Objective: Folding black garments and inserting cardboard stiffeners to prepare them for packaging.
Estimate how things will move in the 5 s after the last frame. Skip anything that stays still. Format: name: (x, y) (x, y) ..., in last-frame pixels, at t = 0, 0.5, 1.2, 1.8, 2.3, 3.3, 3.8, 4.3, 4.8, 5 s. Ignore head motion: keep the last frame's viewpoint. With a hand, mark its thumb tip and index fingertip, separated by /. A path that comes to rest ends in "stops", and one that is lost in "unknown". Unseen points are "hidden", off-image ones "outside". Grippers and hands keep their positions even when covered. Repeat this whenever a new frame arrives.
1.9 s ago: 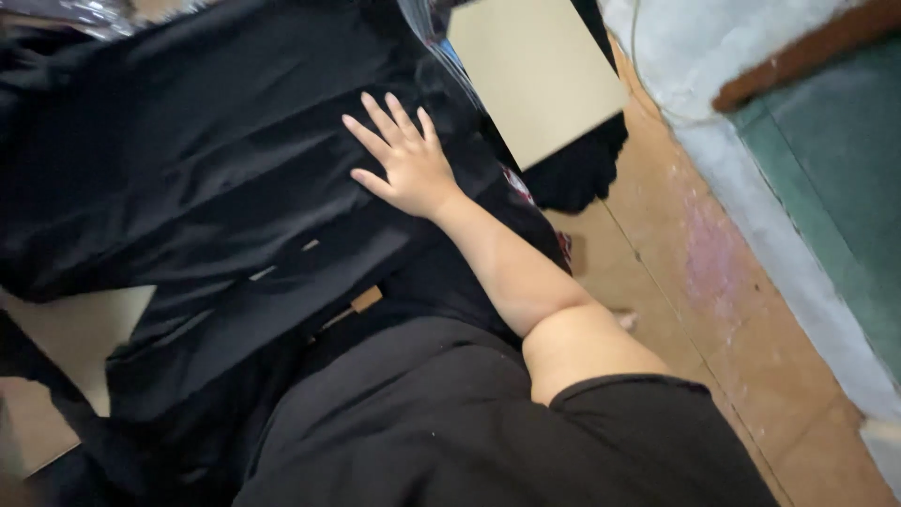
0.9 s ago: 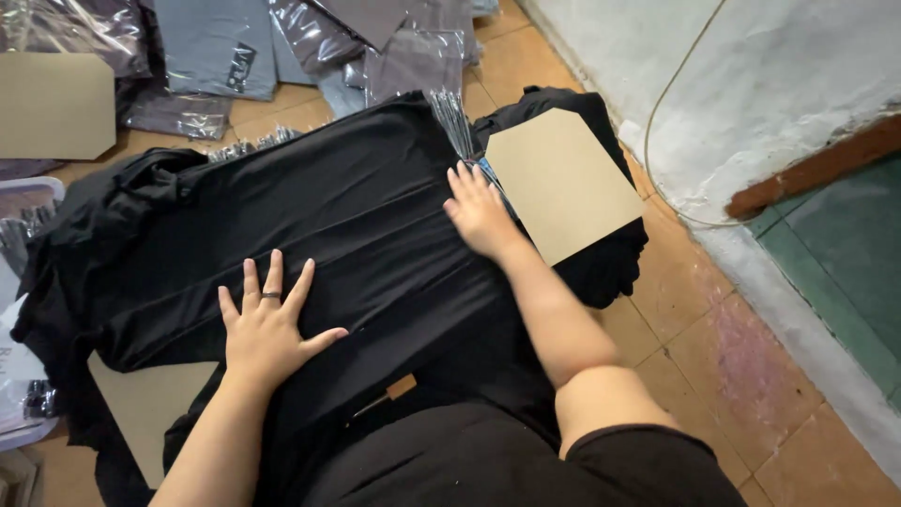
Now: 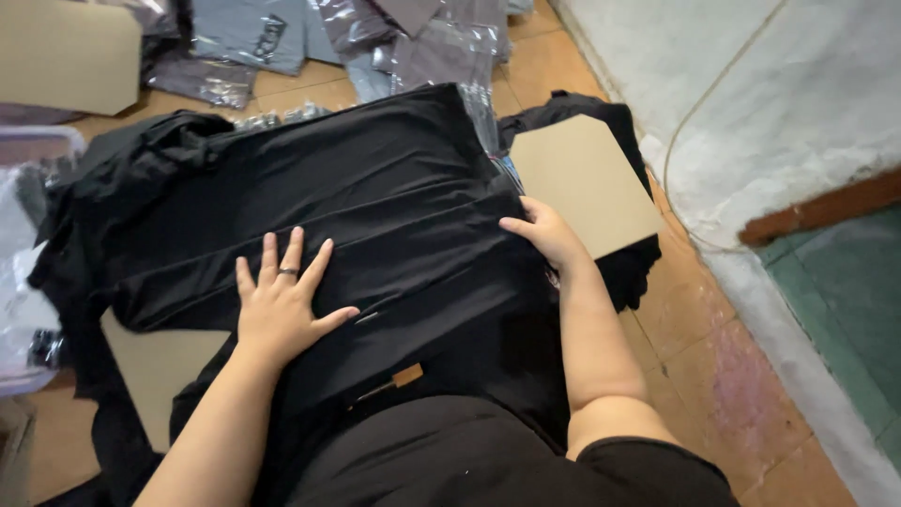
black long-sleeved shirt: (352, 296) (313, 307) (273, 334) (264, 330) (326, 288) (346, 279) (366, 250) (369, 278) (68, 418) outside
tan cardboard stiffener: (158, 373) (158, 373) hidden hidden hidden hidden (248, 290) (218, 354) outside outside
left hand: (350, 314)/(328, 245) (356, 287)/(336, 246) (118, 379)/(96, 340) (167, 339)/(118, 306) (251, 321)/(204, 275) (259, 266)/(216, 229) (387, 366)/(411, 340) (219, 354)/(240, 343) outside outside
right hand: (500, 224)/(499, 204) (388, 266)/(373, 229) (269, 376)/(237, 327) (292, 315)/(288, 262) (376, 242)/(374, 216) (416, 222)/(422, 186) (429, 251)/(422, 229) (428, 270)/(416, 252) (270, 358)/(239, 350) (270, 375)/(243, 382)

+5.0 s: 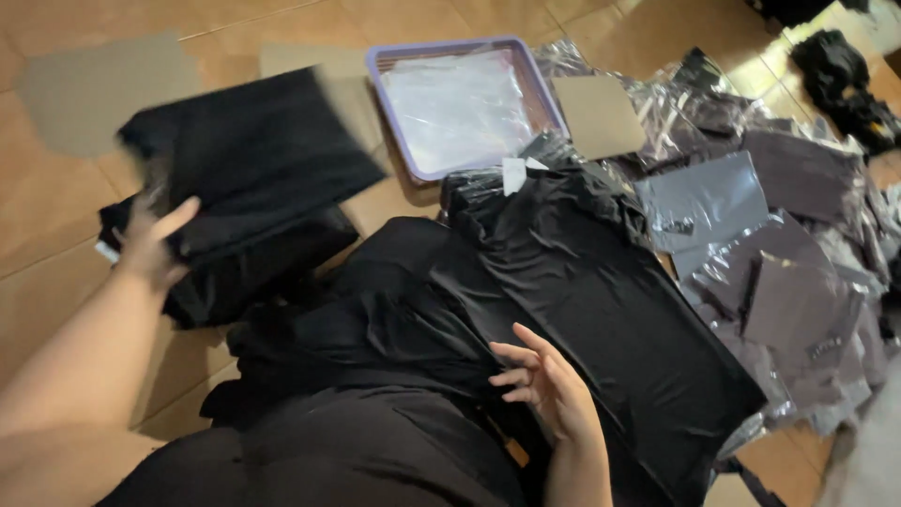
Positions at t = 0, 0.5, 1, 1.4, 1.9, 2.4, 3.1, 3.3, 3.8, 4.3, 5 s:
black long-sleeved shirt: (253, 162) (217, 198) (369, 208) stops
black long-sleeved shirt: (605, 317) (605, 317) (605, 317) (624, 316) (612, 321) (618, 308) (602, 302) (617, 305) (618, 300) (623, 309) (633, 303)
tan cardboard stiffener: (271, 256) (117, 227) hidden hidden hidden hidden hidden hidden hidden hidden hidden
tan cardboard stiffener: outside outside outside outside outside outside outside outside outside (591, 253) (598, 245)
left hand: (194, 208)/(184, 178) (156, 240)/(126, 226) (370, 145)/(372, 99) (553, 305)/(583, 272) (583, 168)/(566, 157) (590, 147)/(579, 140) (451, 196)/(437, 203) (442, 254)/(401, 262) (446, 287)/(417, 290) (435, 263)/(435, 277) (427, 302)/(430, 320)
right hand: (549, 358)/(518, 332) (565, 373)/(536, 343) (656, 395)/(667, 370) (671, 409)/(704, 401) (750, 384)/(756, 386) (764, 396)/(767, 401) outside outside outside (559, 337)/(547, 308) (509, 360)/(519, 318)

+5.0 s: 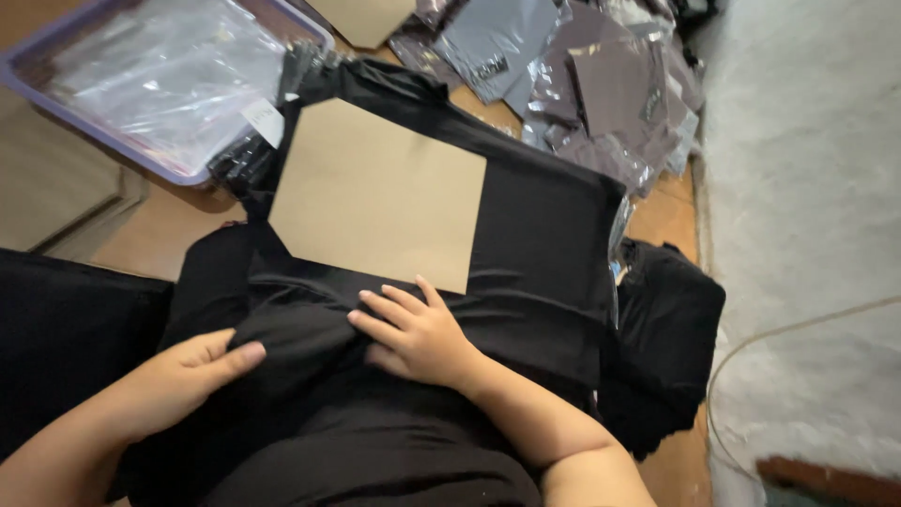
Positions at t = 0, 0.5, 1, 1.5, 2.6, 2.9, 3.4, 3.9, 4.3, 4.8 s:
black long-sleeved shirt: (436, 246) (433, 246) (424, 250) (417, 260) (415, 280) (414, 282) (401, 269) (412, 261) (423, 266) (431, 277)
left hand: (255, 359)/(279, 367) (168, 437)/(202, 416) (120, 410)/(128, 409) (361, 113)/(357, 83) (347, 341)/(380, 289) (352, 272)/(362, 213) (337, 261)/(334, 190) (318, 241)/(323, 224) (307, 242)/(321, 232) (319, 261)/(323, 261)
right hand: (378, 351)/(360, 309) (435, 355)/(442, 317) (547, 355)/(531, 326) (606, 303)/(598, 300) (610, 327)/(612, 323) (539, 281)/(517, 271) (409, 154)/(405, 140) (635, 81)/(638, 66) (629, 218)/(626, 206) (608, 307)/(595, 299)

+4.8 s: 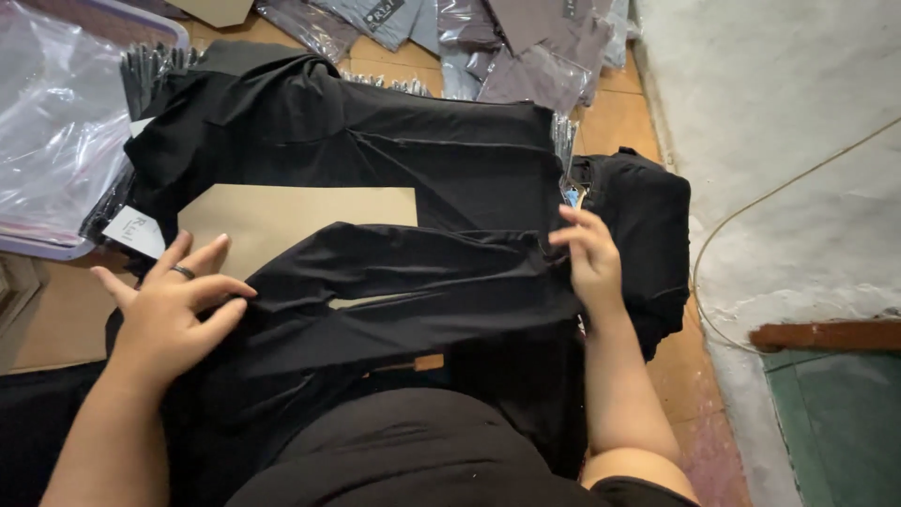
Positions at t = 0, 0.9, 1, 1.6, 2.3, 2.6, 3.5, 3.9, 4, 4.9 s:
black long-sleeved shirt: (373, 275) (382, 255) (385, 253) (377, 262) (372, 273) (372, 278) (367, 283) stops
left hand: (240, 306)/(246, 302) (275, 108)/(239, 110) (280, 99)/(250, 103) (243, 273)/(252, 270) (232, 289)/(232, 296) (234, 287)/(232, 292) (228, 284)/(228, 284) (230, 285)/(228, 284) (231, 283)/(230, 283) (239, 287)/(239, 288)
right hand: (564, 245)/(548, 241) (400, 199)/(398, 192) (402, 196)/(398, 189) (425, 201)/(404, 180) (607, 232)/(612, 213) (557, 232)/(576, 203) (568, 250)/(567, 244) (549, 263)/(556, 254) (551, 260)/(556, 256) (500, 192)/(496, 186)

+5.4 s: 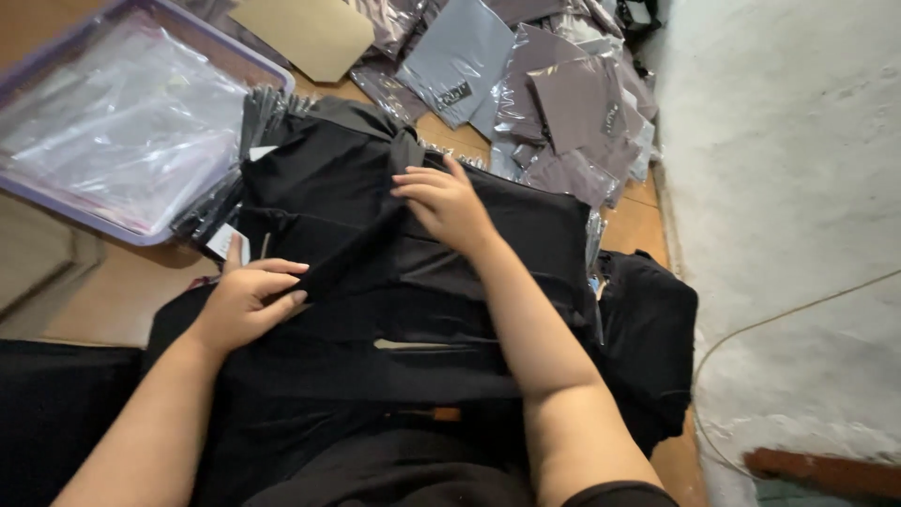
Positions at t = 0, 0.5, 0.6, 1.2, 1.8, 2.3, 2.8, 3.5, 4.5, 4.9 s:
black long-sleeved shirt: (401, 310) (412, 307) (411, 307) (422, 314) (419, 314) (436, 318) (416, 310) (438, 308) (394, 291) (395, 285)
left hand: (298, 297)/(297, 290) (280, 304)/(298, 297) (274, 303)/(292, 297) (297, 290)/(304, 270) (293, 295)/(300, 275) (284, 346)/(312, 252) (266, 361)/(279, 247) (321, 290)/(332, 230) (284, 265)/(310, 236) (391, 282)/(397, 235)
right hand: (408, 204)/(402, 200) (559, 414)/(564, 388) (588, 438)/(607, 412) (597, 319)/(605, 303) (578, 308)/(585, 281) (607, 317)/(603, 301) (586, 326)/(580, 318) (635, 319)/(616, 311) (423, 304)/(412, 276) (308, 353)/(316, 302)

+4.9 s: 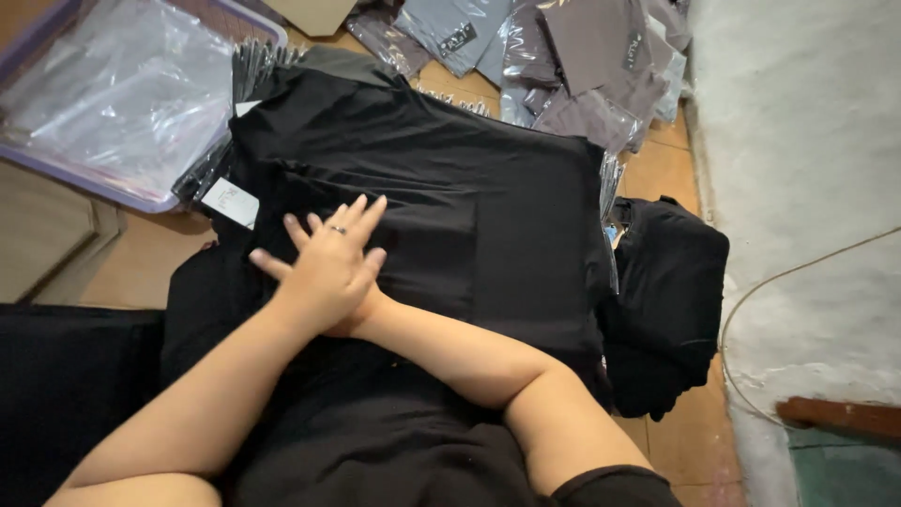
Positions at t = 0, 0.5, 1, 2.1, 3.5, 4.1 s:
black long-sleeved shirt: (380, 253) (380, 254) (376, 252) (384, 281) (354, 284) (447, 265)
tan cardboard stiffener: hidden hidden hidden hidden (184, 278) (347, 240)
left hand: (374, 250)/(376, 201) (339, 227)/(323, 178) (324, 209)/(303, 160) (299, 262)/(286, 212) (252, 282)/(252, 278) (267, 246)/(243, 203)
right hand: (298, 325)/(304, 275) (441, 192)/(437, 185) (448, 189)/(459, 183) (475, 274)/(491, 244) (463, 274)/(456, 257) (520, 272)/(516, 248)

